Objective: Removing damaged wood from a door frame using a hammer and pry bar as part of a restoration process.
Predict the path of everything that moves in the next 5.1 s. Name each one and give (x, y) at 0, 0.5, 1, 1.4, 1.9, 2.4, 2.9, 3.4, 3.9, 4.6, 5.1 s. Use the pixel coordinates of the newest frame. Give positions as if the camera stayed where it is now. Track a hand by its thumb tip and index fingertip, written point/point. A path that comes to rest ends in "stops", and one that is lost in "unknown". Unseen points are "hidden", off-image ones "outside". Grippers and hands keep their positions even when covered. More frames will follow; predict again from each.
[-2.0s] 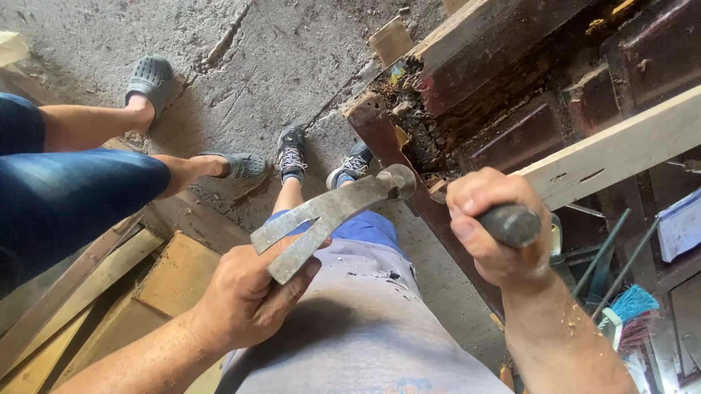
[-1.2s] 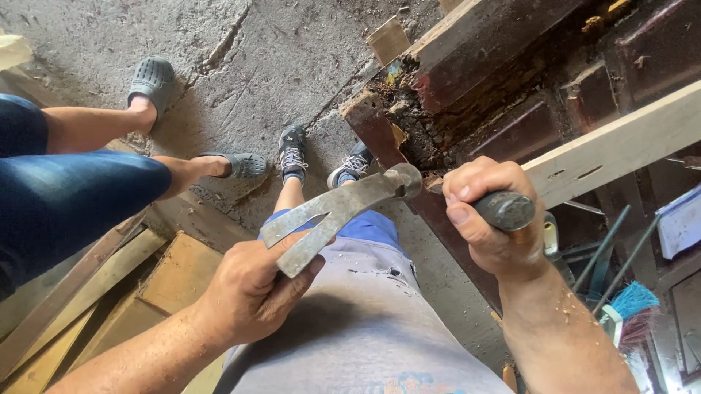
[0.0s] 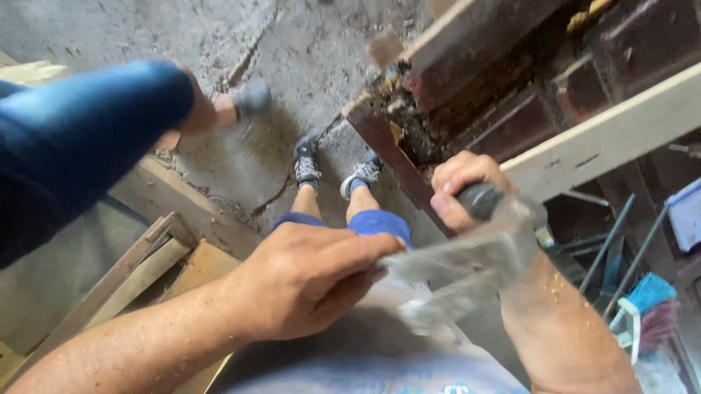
steel claw hammer: (455, 266) (336, 194) (337, 200) (364, 237) (440, 263) (311, 173) (293, 115) (323, 77) (320, 66) stops
black-handled chisel: (475, 199) (513, 175) (487, 181) (478, 190) (479, 207) (635, 215) (548, 184) (491, 171) (502, 161) stops
left hand: (369, 272)/(394, 250) (326, 245)/(336, 219) (320, 250)/(333, 212) (338, 263)/(359, 228) (374, 271)/(400, 249) (308, 240)/(315, 213) (262, 166)/(287, 142) (272, 119)/(299, 109) (276, 117)/(299, 97) (272, 109)/(298, 91) (269, 111)/(297, 94)
right hand: (435, 196)/(447, 192) (475, 178)/(490, 173) (446, 186)/(459, 177) (444, 210)/(449, 186) (437, 207)/(450, 202) (613, 231)/(619, 207) (531, 203)/(557, 164) (474, 180)/(484, 146) (484, 168)/(486, 137) (479, 163)/(480, 132) (480, 162)/(481, 130)

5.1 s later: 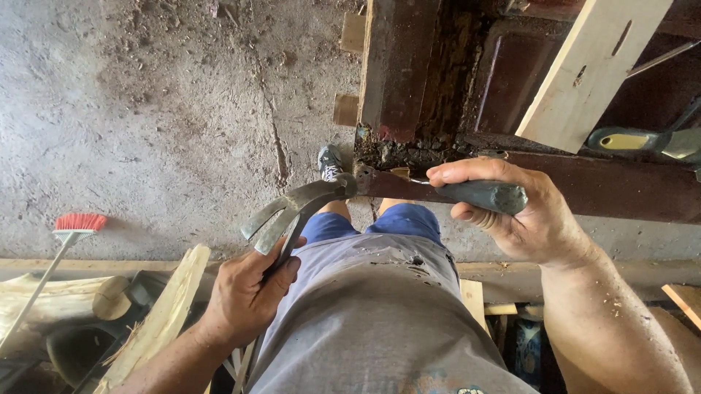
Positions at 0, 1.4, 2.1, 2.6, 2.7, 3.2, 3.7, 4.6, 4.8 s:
steel claw hammer: (301, 208) (460, 326) (410, 323) (337, 254) (340, 254) (340, 245) (351, 252) (455, 278) (403, 252)
black-handled chisel: (471, 193) (458, 213) (448, 217) (471, 214) (468, 213) (471, 218) (468, 216) (462, 198) (505, 184)
left hand: (294, 267)/(302, 237) (360, 332)/(390, 312) (328, 323)/(350, 308) (305, 298)/(315, 267) (301, 299)/(319, 266) (309, 294)/(318, 260) (307, 296)/(329, 263) (370, 302)/(395, 262) (341, 289)/(358, 250)
right hand: (456, 213)/(440, 178) (444, 246)/(432, 204) (432, 241)/(426, 213) (458, 236)/(443, 201) (456, 234)/(441, 201) (459, 242)/(446, 210) (454, 241)/(442, 208) (461, 214)/(440, 191) (481, 200)/(472, 180)

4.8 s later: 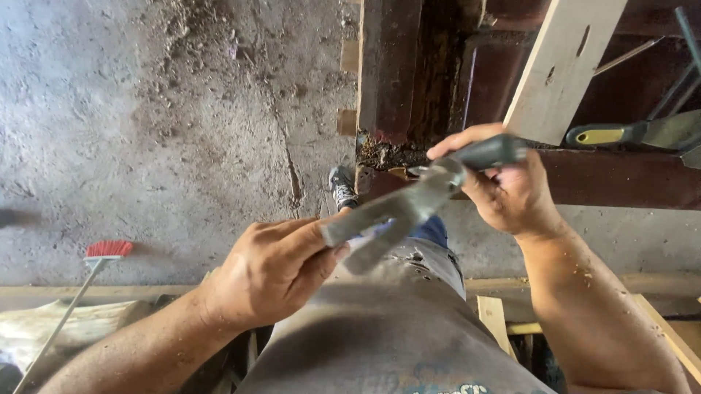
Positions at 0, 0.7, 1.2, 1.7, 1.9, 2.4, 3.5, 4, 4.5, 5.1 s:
steel claw hammer: (389, 213) (314, 203) (307, 203) (306, 199) (308, 198) (316, 196) (443, 243) (435, 232) (339, 201) (340, 196)
black-handled chisel: (476, 155) (456, 173) (441, 175) (441, 168) (441, 168) (434, 170) (438, 178) (436, 180) (535, 160) (475, 159)
left hand: (338, 249)/(350, 211) (296, 256)/(305, 221) (287, 256)/(294, 221) (287, 252)/(295, 218) (288, 250)/(296, 217) (295, 249)/(303, 212) (362, 265)/(371, 228) (352, 237)/(379, 220) (311, 236)/(321, 216) (329, 240)/(328, 204)
right hand: (457, 171)/(450, 156) (441, 161)/(456, 160) (419, 171)/(437, 157) (417, 175)/(430, 158) (416, 172)/(430, 156) (409, 184)/(422, 161) (410, 190)/(425, 167) (472, 186)/(427, 169) (522, 161)/(537, 144) (456, 166)/(469, 148)

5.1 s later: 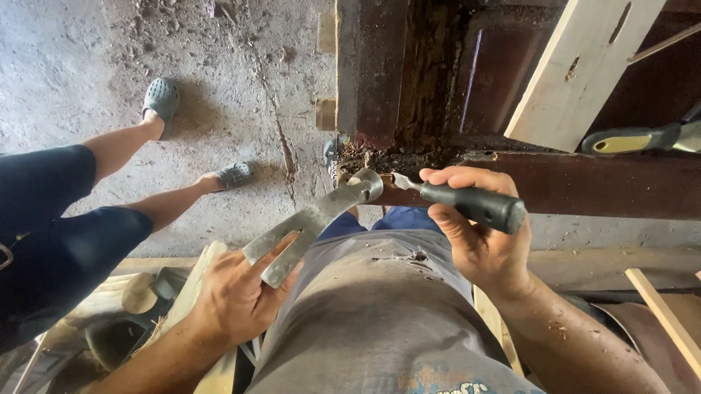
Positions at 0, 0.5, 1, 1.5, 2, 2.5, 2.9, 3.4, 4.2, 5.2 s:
steel claw hammer: (309, 222) (307, 224) (306, 238) (304, 241) (308, 244) (307, 241) (333, 263) (416, 338) (388, 303) (289, 229)
black-handled chisel: (460, 201) (449, 210) (436, 220) (431, 220) (428, 216) (424, 215) (427, 216) (418, 230) (416, 218) (452, 202)
left hand: (297, 272)/(295, 233) (275, 274)/(289, 234) (267, 282)/(285, 246) (265, 284)/(280, 256) (273, 284)/(282, 255) (272, 282)/(282, 254) (282, 286)/(297, 259) (305, 336)/(326, 311) (291, 312)/(313, 289) (269, 284)/(269, 246)
right hand: (436, 209)/(453, 187) (426, 215)/(444, 194) (411, 224)/(434, 202) (407, 224)/(430, 197) (401, 221)/(424, 195) (395, 221)/(417, 191) (393, 222)/(411, 197) (381, 229)/(407, 206) (383, 222)/(409, 197) (429, 227)/(430, 195)

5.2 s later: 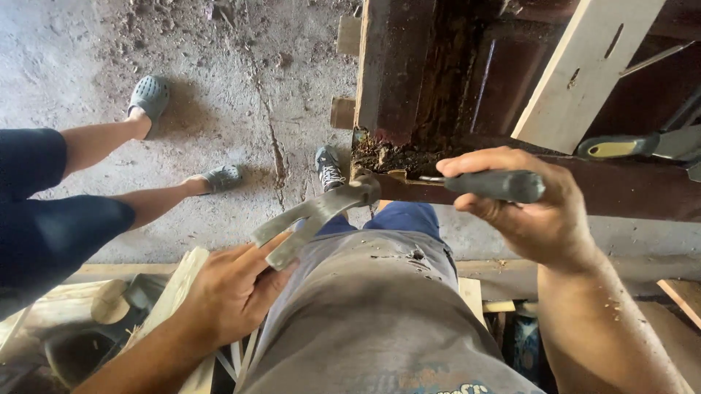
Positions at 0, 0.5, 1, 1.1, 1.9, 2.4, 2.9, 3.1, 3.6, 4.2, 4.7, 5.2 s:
steel claw hammer: (312, 217) (319, 225) (318, 224) (318, 225) (317, 232) (227, 255) (228, 265) (228, 262) (231, 260) (274, 301) (234, 270) (392, 136)
black-handled chisel: (482, 185) (462, 187) (471, 195) (478, 196) (458, 214) (360, 232) (361, 220) (363, 224) (367, 223) (386, 212) (523, 173) (594, 294)
left hand: (291, 271)/(293, 232) (305, 279)/(302, 237) (299, 278)/(298, 240) (298, 278)/(297, 241) (291, 290)/(293, 248) (245, 290)/(253, 270) (250, 299)/(254, 273) (248, 302)/(255, 273) (252, 295)/(258, 268) (274, 297)/(277, 269) (257, 285)/(258, 264) (347, 172)/(354, 142)
right hand: (459, 209)/(460, 180) (438, 204)/(436, 173) (450, 215)/(450, 184) (455, 214)/(458, 183) (431, 233)/(433, 198) (364, 224)/(342, 225) (350, 221)/(344, 203) (362, 218)/(345, 212) (360, 209)/(346, 216) (370, 204)/(367, 200) (517, 190)/(498, 179) (594, 328)/(554, 240)

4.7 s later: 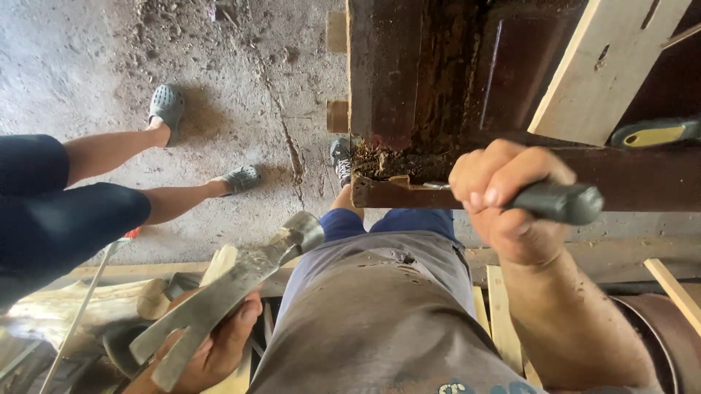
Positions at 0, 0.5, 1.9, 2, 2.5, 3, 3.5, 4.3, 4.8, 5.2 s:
steel claw hammer: (225, 298) (379, 148) (412, 59) stops
black-handled chisel: (520, 198) (614, 350) (525, 237) (521, 230) (497, 214) (497, 205) (497, 201) (482, 195) (496, 187) (479, 193)
left hand: (248, 314)/(249, 291) (328, 195)/(333, 161) (510, 240)/(518, 218) (505, 233)/(511, 215) (476, 213)/(482, 204) (328, 187)/(323, 168) (330, 188)/(342, 175) (327, 191)/(342, 176) stops
right hand: (511, 224)/(494, 202) outside/(564, 275) (549, 249)/(559, 227) (558, 247)/(561, 204) (536, 238)/(515, 184) (527, 219)/(497, 195) (523, 214)/(499, 187) (508, 208)/(481, 186) (524, 201)/(494, 181) (505, 205)/(477, 185)

